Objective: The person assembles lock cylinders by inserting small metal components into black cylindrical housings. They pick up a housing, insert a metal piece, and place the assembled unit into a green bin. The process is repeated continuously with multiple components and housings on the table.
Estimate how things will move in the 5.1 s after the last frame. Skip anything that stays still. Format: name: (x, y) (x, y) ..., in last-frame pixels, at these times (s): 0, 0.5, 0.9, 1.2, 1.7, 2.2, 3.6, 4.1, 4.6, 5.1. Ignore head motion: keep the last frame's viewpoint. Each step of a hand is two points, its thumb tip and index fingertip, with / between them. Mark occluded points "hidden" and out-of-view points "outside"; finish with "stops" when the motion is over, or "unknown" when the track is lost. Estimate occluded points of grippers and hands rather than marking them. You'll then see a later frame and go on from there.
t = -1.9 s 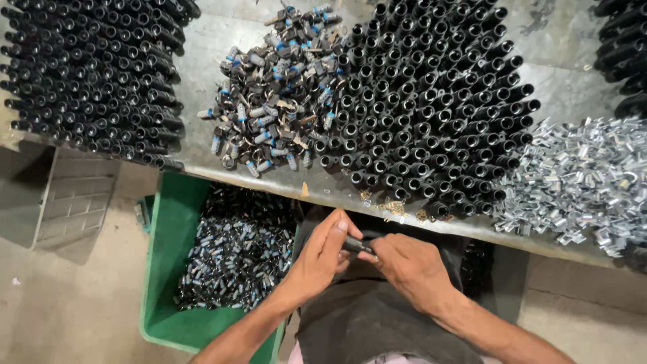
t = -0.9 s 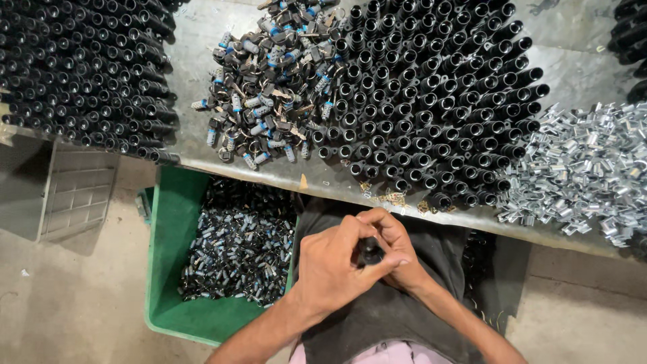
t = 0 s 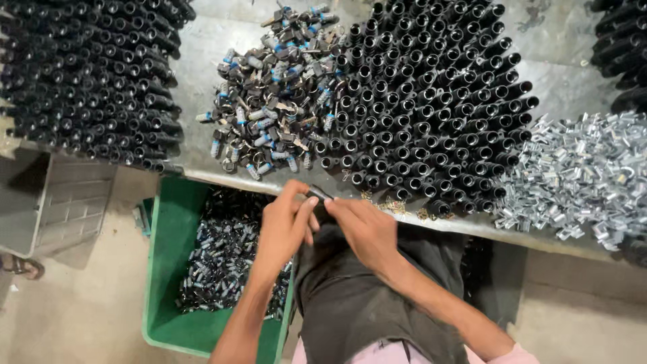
black cylindrical lock housing: (318, 195) (336, 212) (367, 247) hidden hidden hidden hidden hidden hidden hidden
black cylindrical lock housing: (357, 178) (357, 178) (357, 178) (357, 178) (357, 178) (357, 178) (357, 185) (363, 227) hidden hidden
silver lock core with keys: (307, 160) (307, 160) (307, 160) (307, 160) (296, 161) (364, 216) (401, 216) (378, 228) (401, 242) hidden
left hand: (312, 205)/(311, 200) (350, 244)/(315, 199) (361, 253)/(359, 228) (321, 186)/(308, 170) (293, 160)/(284, 155) (357, 215)/(364, 214) (358, 195)/(352, 190) (365, 237)/(378, 222) (375, 238)/(389, 225) (288, 170)/(290, 152)
right hand: (341, 220)/(333, 208) (351, 216)/(345, 203) (368, 229)/(360, 232) (490, 296)/(485, 306) (381, 226)/(382, 210) (393, 216)/(396, 212) (411, 226)/(393, 208) (386, 238)/(384, 228) (393, 243)/(403, 236) (429, 282)/(422, 258)

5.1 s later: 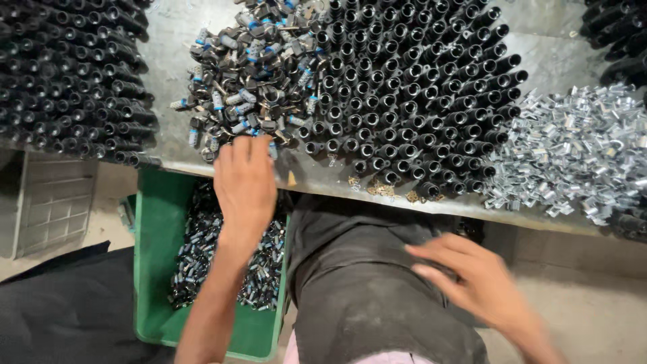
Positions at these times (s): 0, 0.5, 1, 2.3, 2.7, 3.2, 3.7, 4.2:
black cylindrical lock housing: (360, 166) (360, 166) (360, 166) (359, 199) (366, 199) (363, 216) (374, 225) (386, 234)
silver lock core with keys: (257, 151) (245, 151) (361, 200) (423, 224) (396, 211) (374, 219) (386, 225) hidden
left hand: (272, 161)/(273, 141) (251, 159)/(250, 144) (352, 208)/(361, 200) (380, 205)/(371, 193) (371, 210)/(365, 190) (365, 221)/(379, 207) (366, 221)/(379, 200) (389, 258)/(384, 214)
right hand: (420, 273)/(412, 249) (365, 207)/(372, 179) (383, 209)/(383, 201) (423, 223)/(413, 212) (408, 217)/(388, 202) (384, 232)/(381, 218) (373, 224)/(388, 217) (390, 224)/(384, 224)

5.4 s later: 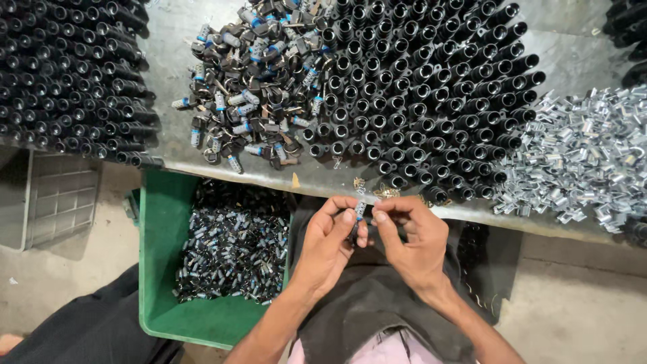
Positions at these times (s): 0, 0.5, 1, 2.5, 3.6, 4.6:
black cylindrical lock housing: (315, 151) (315, 151) (315, 151) (342, 199) hidden hidden
silver lock core with keys: (360, 210) (377, 212) (381, 216) (379, 207) (376, 229) hidden
silver lock core with keys: (255, 150) (255, 150) (255, 150) (255, 150) (255, 150) (232, 152)
left hand: (351, 212)/(358, 206) (369, 222)/(372, 213) (371, 222)/(377, 217) (347, 208)/(351, 188) (356, 232)/(368, 199) (230, 150)/(225, 147)
right hand: (380, 218)/(384, 208) (385, 217)/(391, 211) (391, 221)/(402, 216) (391, 222)/(372, 201) (363, 227)/(366, 214) (394, 231)/(388, 212)

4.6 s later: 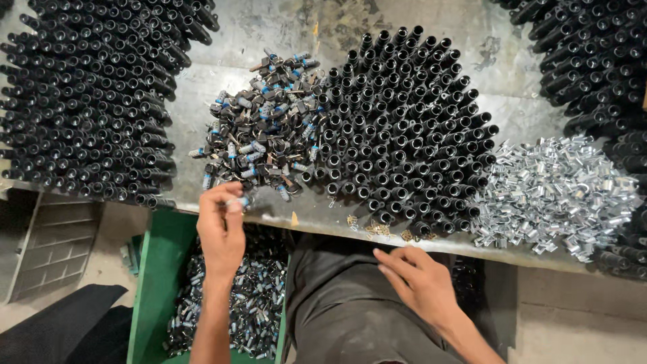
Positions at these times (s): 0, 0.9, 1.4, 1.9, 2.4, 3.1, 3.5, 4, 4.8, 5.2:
black cylindrical lock housing: (333, 189) (333, 189) (333, 189) (333, 189) (333, 189) (338, 235) hidden hidden hidden hidden
silver lock core with keys: (239, 203) (355, 238) (362, 245) (364, 240) (382, 249) (368, 239) (374, 255) hidden hidden hidden
silver lock core with keys: hidden (280, 194) (280, 194) (280, 194) (280, 194) (280, 194) (280, 194) (280, 194) (275, 192) (264, 200)
left hand: (238, 202)/(233, 199) (348, 247)/(354, 235) (353, 252)/(360, 242) (358, 249)/(361, 235) (374, 255)/(372, 248) (342, 244)/(351, 227) (348, 243)/(359, 232) (350, 251)/(360, 237) (277, 198)/(266, 197) (250, 193)/(263, 191)
right hand: (384, 271)/(376, 253) (369, 242)/(374, 234) (373, 247)/(377, 238) (377, 245)/(382, 237) (384, 250)/(378, 236) (380, 248)/(366, 230) (363, 257)/(365, 246) (360, 259)/(365, 249) (377, 255)/(373, 236) (378, 244)/(378, 238)

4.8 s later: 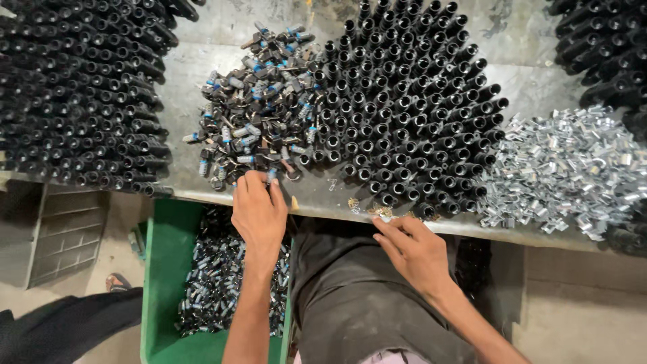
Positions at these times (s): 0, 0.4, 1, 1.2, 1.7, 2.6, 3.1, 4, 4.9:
silver lock core with keys: (272, 176) (259, 185) (268, 183) (281, 192) (280, 195) (269, 191) (264, 189) stops
silver lock core with keys: hidden (275, 225) (294, 199) (308, 207) (307, 209) (315, 205) (334, 212) (370, 218) (375, 232)
left hand: (275, 181)/(263, 180) (245, 177)/(259, 175) (267, 184)/(289, 174) (289, 193)/(297, 180) (290, 194)/(295, 185) (295, 202)/(280, 176) (325, 219)/(334, 209) (303, 172)/(294, 156) (353, 227)/(360, 215)
right hand: (378, 240)/(374, 221) (380, 228)/(380, 223) (337, 251)/(338, 244) (318, 232)/(312, 222) (317, 222)/(317, 214) (335, 202)/(333, 198) (351, 220)/(355, 213) (365, 218)/(357, 214) (365, 232)/(373, 221)

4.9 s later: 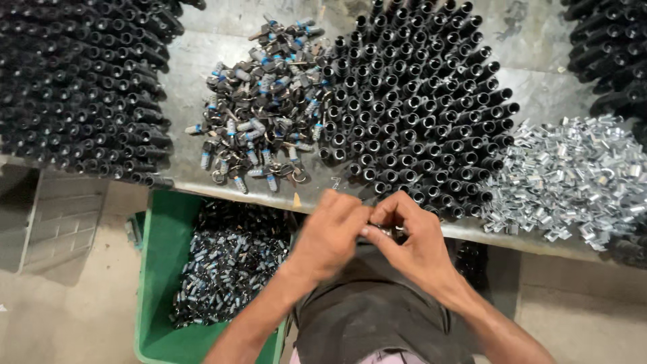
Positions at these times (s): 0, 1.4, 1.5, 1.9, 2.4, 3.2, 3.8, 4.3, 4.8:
black cylindrical lock housing: (380, 187) (380, 187) (380, 187) (380, 187) (380, 187) (380, 187) (373, 187) (360, 225) hidden
silver lock core with keys: hidden (330, 198) (335, 201) (354, 209) (356, 210) (376, 222) (414, 230) (385, 228) hidden
left hand: (359, 225)/(368, 214) (324, 206)/(333, 196) (330, 208)/(338, 199) (348, 219)/(354, 206) (350, 218)/(357, 210) (367, 230)/(371, 226) (377, 202)/(372, 196) (366, 232)/(376, 220) (357, 251)/(372, 237)
right hand: (372, 231)/(381, 220) (373, 231)/(368, 218) (371, 229)/(374, 223) (376, 225)/(376, 212) (375, 222)/(376, 202) (383, 221)/(389, 216) (419, 224)/(408, 220) (393, 237)/(390, 223) (368, 249)/(376, 249)

